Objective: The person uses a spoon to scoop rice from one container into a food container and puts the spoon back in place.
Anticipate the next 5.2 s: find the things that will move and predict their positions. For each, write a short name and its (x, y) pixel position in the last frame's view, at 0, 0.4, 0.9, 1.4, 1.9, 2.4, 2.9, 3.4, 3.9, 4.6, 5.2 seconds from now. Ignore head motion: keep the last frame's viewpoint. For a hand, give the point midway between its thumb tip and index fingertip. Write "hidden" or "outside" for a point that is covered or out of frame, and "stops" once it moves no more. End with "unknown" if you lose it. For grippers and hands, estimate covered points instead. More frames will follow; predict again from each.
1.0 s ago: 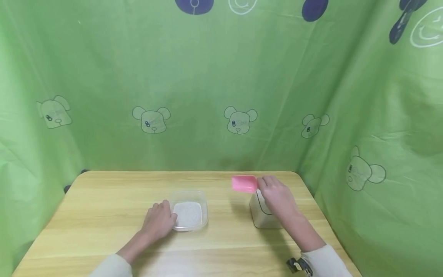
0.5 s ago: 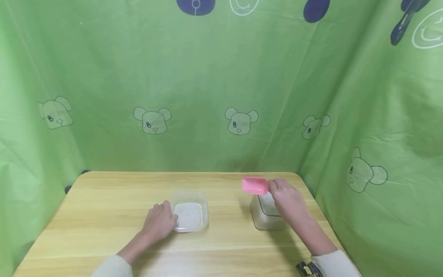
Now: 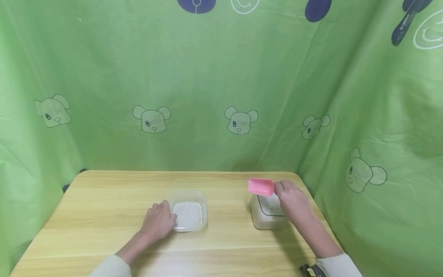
pink plastic scoop: (262, 187) (268, 189) (277, 194) (278, 199) (274, 202) (270, 202) (266, 200) hidden hidden hidden hidden
right hand: (289, 187) (297, 191) (306, 194) (305, 196) (299, 196) (289, 197) (283, 202) (279, 200) (275, 199) (279, 197) (282, 202)

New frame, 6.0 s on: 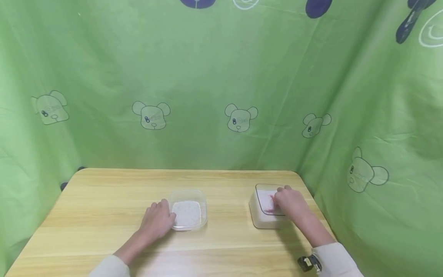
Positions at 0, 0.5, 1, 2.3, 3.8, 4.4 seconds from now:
pink plastic scoop: (272, 202) (271, 201) (273, 198) (275, 197) (262, 191) (244, 191)
right hand: (287, 203) (291, 200) (293, 200) (295, 199) (282, 193) (265, 192)

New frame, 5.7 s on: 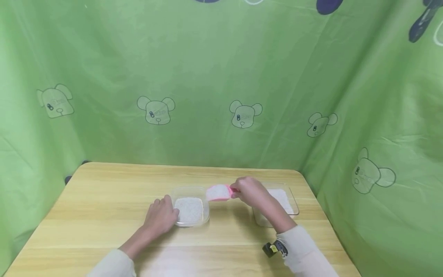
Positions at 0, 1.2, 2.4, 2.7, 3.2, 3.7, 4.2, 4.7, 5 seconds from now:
pink plastic scoop: (220, 192) (216, 196) (207, 191) (201, 191) (193, 192) (193, 192) (197, 193) (201, 194) (206, 193)
right hand: (243, 195) (239, 195) (233, 187) (228, 186) (217, 187) (216, 186) (221, 185) (225, 185) (230, 184)

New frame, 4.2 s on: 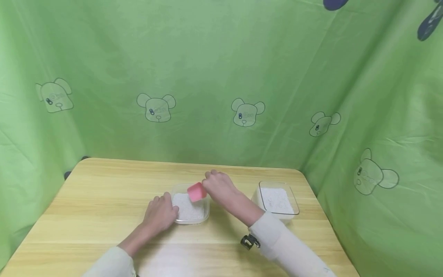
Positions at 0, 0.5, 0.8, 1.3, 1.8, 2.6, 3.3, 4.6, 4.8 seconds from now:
pink plastic scoop: (197, 192) (201, 193) (206, 192) (216, 189) (224, 189) (241, 186) (262, 183) (281, 188) (282, 189)
right hand: (221, 184) (225, 184) (231, 183) (244, 182) (252, 181) (272, 184) (292, 184) (310, 187) (310, 186)

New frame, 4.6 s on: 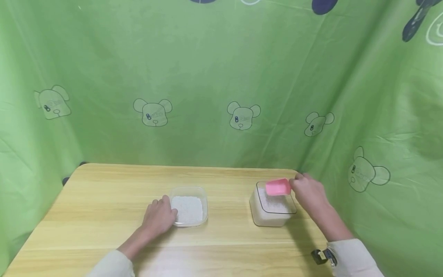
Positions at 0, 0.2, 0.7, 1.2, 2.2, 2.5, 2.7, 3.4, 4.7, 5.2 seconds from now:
pink plastic scoop: (278, 188) (279, 189) (279, 189) (274, 193) (265, 195) (266, 196) (267, 196) (268, 198) stops
right hand: (306, 186) (306, 185) (305, 185) (298, 186) (283, 197) (281, 194) (281, 196) (280, 196) (292, 197) (292, 197)

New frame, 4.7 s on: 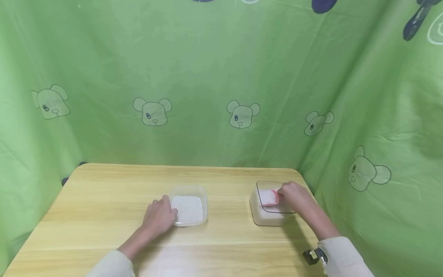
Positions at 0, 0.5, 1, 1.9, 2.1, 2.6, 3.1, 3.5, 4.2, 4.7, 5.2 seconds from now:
pink plastic scoop: (270, 198) (272, 198) (274, 197) (276, 195) (276, 194) (277, 191) (272, 189) (264, 187) (245, 184) (234, 185) (221, 191)
right hand: (292, 196) (292, 197) (295, 198) (296, 197) (297, 197) (298, 194) (294, 191) (285, 188) (267, 186) (256, 187) (244, 190)

